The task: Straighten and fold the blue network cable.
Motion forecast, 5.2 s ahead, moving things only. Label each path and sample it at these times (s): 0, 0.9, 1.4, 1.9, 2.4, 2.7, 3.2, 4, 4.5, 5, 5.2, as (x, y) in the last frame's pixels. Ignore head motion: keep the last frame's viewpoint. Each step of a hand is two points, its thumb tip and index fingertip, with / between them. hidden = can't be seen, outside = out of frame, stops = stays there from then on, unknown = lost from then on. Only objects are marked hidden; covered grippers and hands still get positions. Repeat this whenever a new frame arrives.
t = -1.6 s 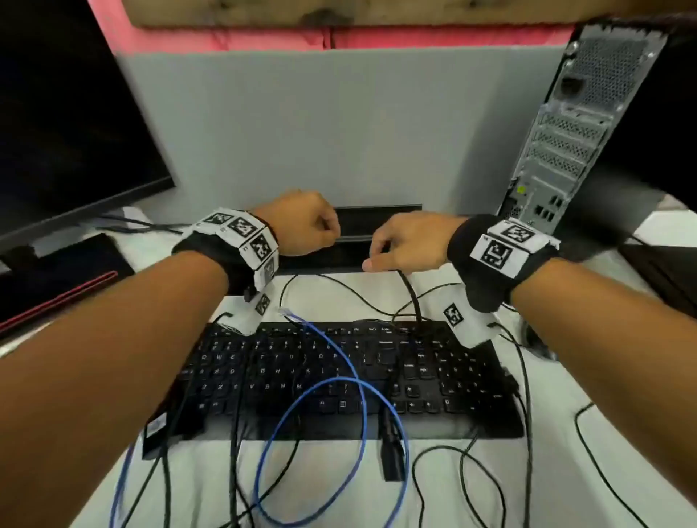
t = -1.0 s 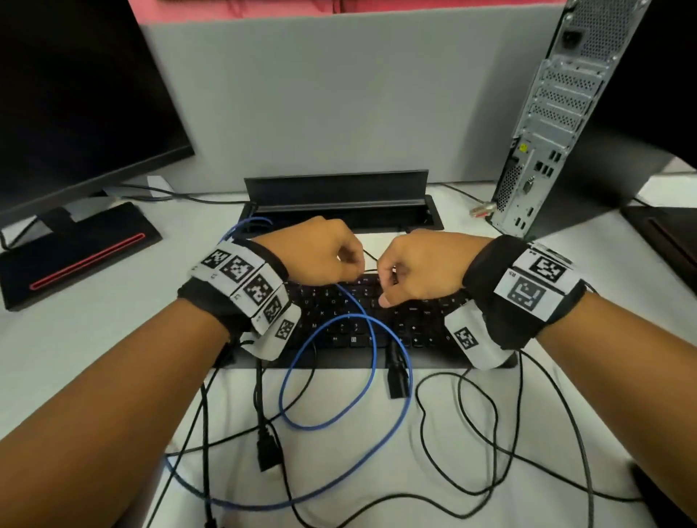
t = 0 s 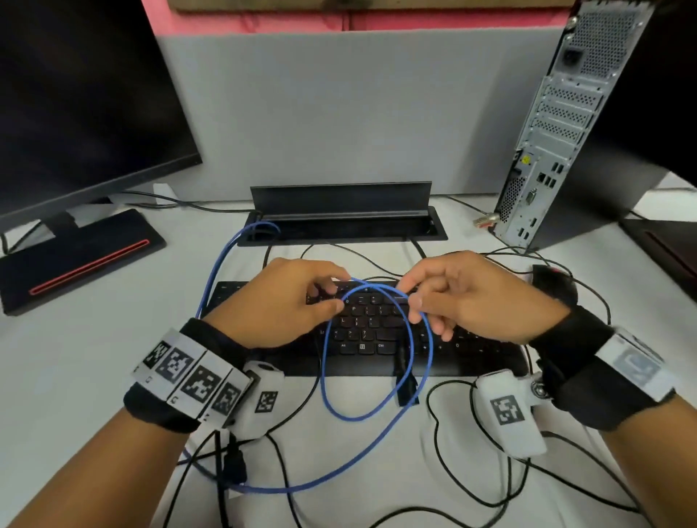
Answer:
blue network cable: (376, 286) (412, 305) (424, 316) (394, 209) (362, 234) (369, 256) (342, 223) (376, 235) (385, 209) (378, 224) (377, 240)
left hand: (342, 302)/(355, 277) (423, 304)/(426, 311) (411, 295)/(406, 338) (391, 304)/(391, 231) (357, 242)/(351, 269) (373, 257)/(368, 282) (325, 222)/(324, 245) (362, 238)/(366, 249) (320, 222)/(326, 233) (344, 226)/(346, 239) (371, 239)/(377, 249)
right hand: (416, 299)/(402, 297) (422, 243)/(383, 304) (420, 266)/(415, 264) (450, 231)/(443, 213) (422, 220)/(413, 273) (397, 265)/(394, 224) (507, 187)/(544, 232) (421, 246)/(418, 217) (520, 171)/(529, 200) (435, 231)/(427, 182) (371, 251)/(368, 242)

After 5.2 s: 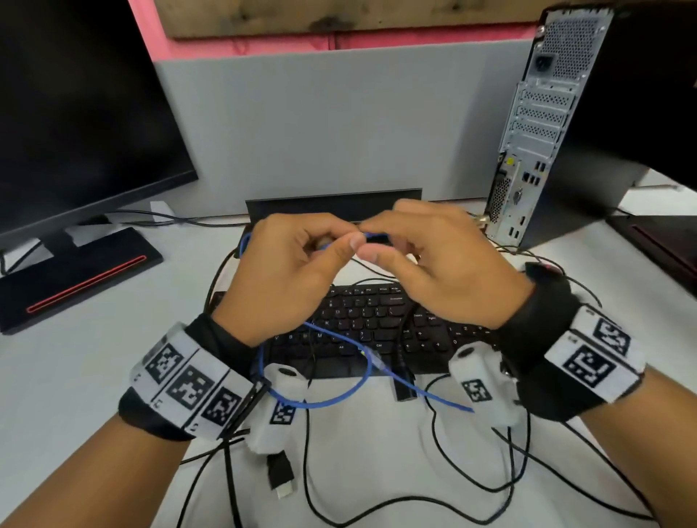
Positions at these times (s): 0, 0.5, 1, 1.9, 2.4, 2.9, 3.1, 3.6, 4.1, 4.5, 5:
blue network cable: (368, 235) (434, 171) (387, 245) (373, 196) (361, 226) (302, 247) (309, 238) (311, 215) (320, 236) (299, 249) (305, 267)
left hand: (361, 233)/(368, 242) (287, 202)/(299, 219) (367, 242)/(374, 253) (244, 206)/(250, 248) (220, 256)/(188, 223) (257, 245)/(270, 246) (254, 244)/(271, 242) (280, 257)/(261, 221) (285, 249)/(258, 225) (268, 234)/(248, 233) (209, 232)/(224, 240)
right hand: (362, 244)/(360, 238) (531, 150)/(544, 182) (355, 268)/(350, 244) (420, 191)/(417, 203) (405, 210)/(433, 230) (335, 200)/(332, 211) (308, 194)/(308, 206) (326, 213)/(317, 212) (293, 267)/(283, 271) (301, 237)/(307, 233) (332, 256)/(358, 266)

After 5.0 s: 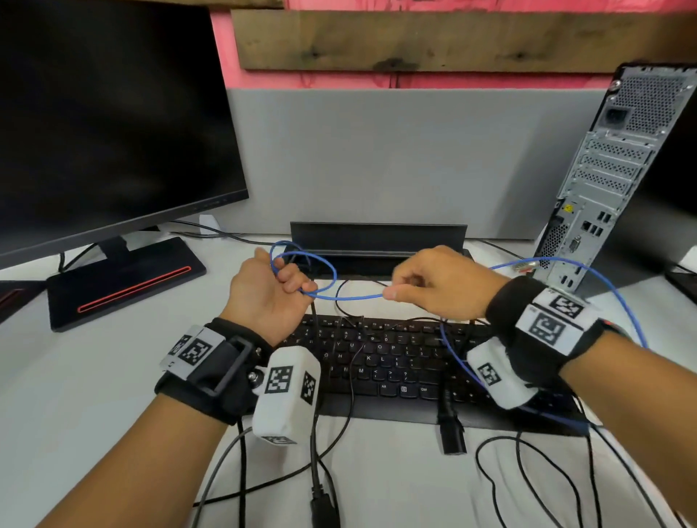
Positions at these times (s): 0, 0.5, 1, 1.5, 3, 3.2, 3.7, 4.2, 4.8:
blue network cable: (354, 298) (360, 287) (326, 297) (334, 284) (334, 299) (310, 295) (334, 292) (345, 294) (336, 287)
left hand: (261, 252)/(278, 263) (283, 264)/(294, 264) (306, 256)/(328, 258) (278, 261)/(286, 257) (279, 263)/(290, 266) (256, 277)/(262, 266) (277, 254)/(289, 258) (301, 252)/(312, 261) (314, 257)/(308, 262)
right hand: (382, 290)/(409, 303) (443, 224)/(451, 234) (329, 258)/(309, 267) (374, 299)/(366, 312) (407, 142)/(452, 145) (440, 131)/(502, 125) (410, 206)/(460, 193) (386, 174)/(387, 191) (310, 244)/(332, 218)

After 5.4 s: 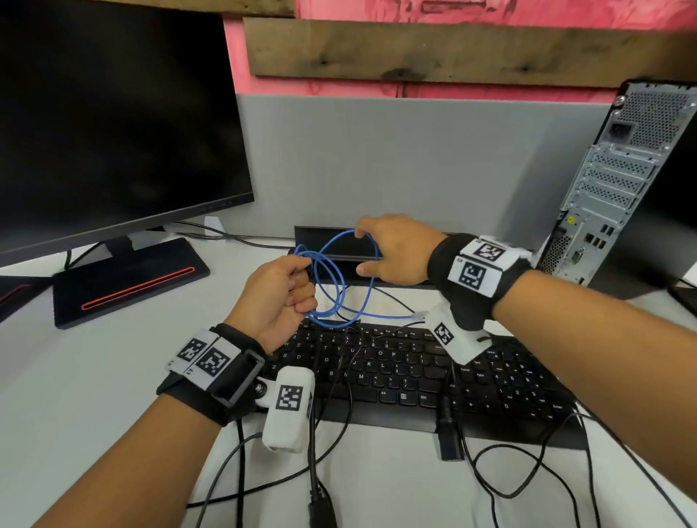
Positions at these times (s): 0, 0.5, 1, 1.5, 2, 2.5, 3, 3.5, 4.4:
blue network cable: (341, 287) (329, 286) (344, 288) (315, 273) (339, 279) (333, 275) (321, 274) (331, 263) (326, 270)
left hand: (306, 264)/(302, 267) (284, 261)/(286, 266) (302, 252)/(317, 263) (288, 244)/(314, 256) (287, 264)/(290, 268) (291, 273)/(299, 276) (292, 269)/(300, 272) (290, 257)/(298, 264) (275, 248)/(281, 256)
right hand: (357, 267)/(359, 236) (429, 190)/(425, 199) (409, 167)/(387, 180) (337, 306)/(330, 315) (405, 260)/(400, 265) (355, 226)/(342, 224) (333, 229)/(329, 239) (328, 227)/(306, 235) (439, 247)/(454, 268)

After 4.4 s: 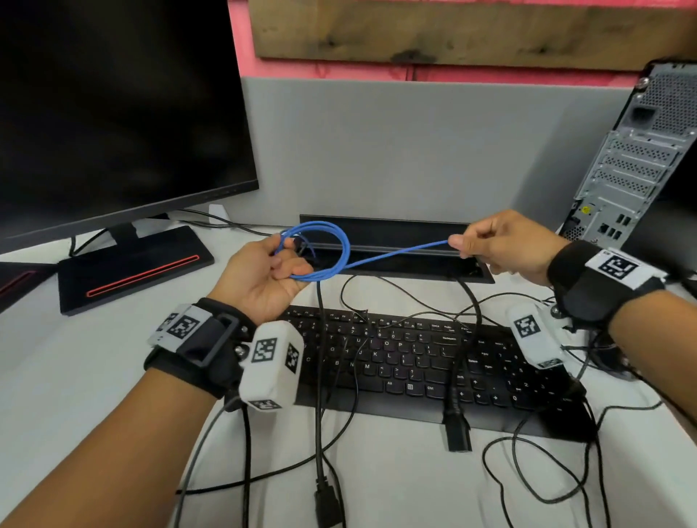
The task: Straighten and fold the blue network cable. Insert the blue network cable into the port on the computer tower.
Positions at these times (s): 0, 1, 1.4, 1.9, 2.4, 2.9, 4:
blue network cable: (332, 258) (354, 290) (351, 291) (358, 259) (376, 256) (428, 210) (491, 244)
left hand: (280, 236)/(286, 244) (323, 270)/(330, 278) (322, 253)/(328, 272) (310, 248)/(317, 242) (329, 254)/(341, 246) (403, 216)/(385, 232) (457, 240)/(447, 245)
right hand: (448, 236)/(463, 257) (364, 237)/(352, 232) (348, 256)/(355, 279) (450, 244)/(471, 264) (483, 248)/(505, 271) (544, 219)/(539, 232) (563, 210)/(573, 202)

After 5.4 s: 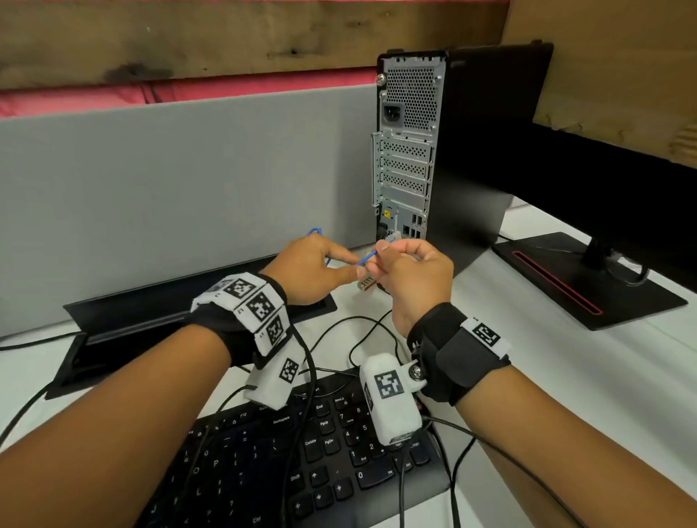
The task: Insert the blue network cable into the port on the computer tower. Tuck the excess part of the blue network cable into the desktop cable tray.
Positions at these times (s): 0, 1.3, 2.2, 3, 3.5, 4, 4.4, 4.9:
blue network cable: (365, 258) (337, 223) (334, 200) (339, 202) (299, 277) (290, 279) (291, 275) (293, 270)
left hand: (366, 265)/(373, 262) (385, 248)/(388, 253) (396, 229)/(393, 236) (383, 224)/(385, 218) (296, 257)/(287, 270) (290, 253)/(294, 263) (290, 274)/(282, 273) (202, 277)/(192, 292)
right hand: (381, 247)/(386, 250) (396, 248)/(394, 240) (424, 82)/(451, 15) (418, 87)/(433, 43) (389, 103)/(416, 36) (301, 266)/(300, 264) (301, 257)/(308, 266) (312, 251)/(317, 256)

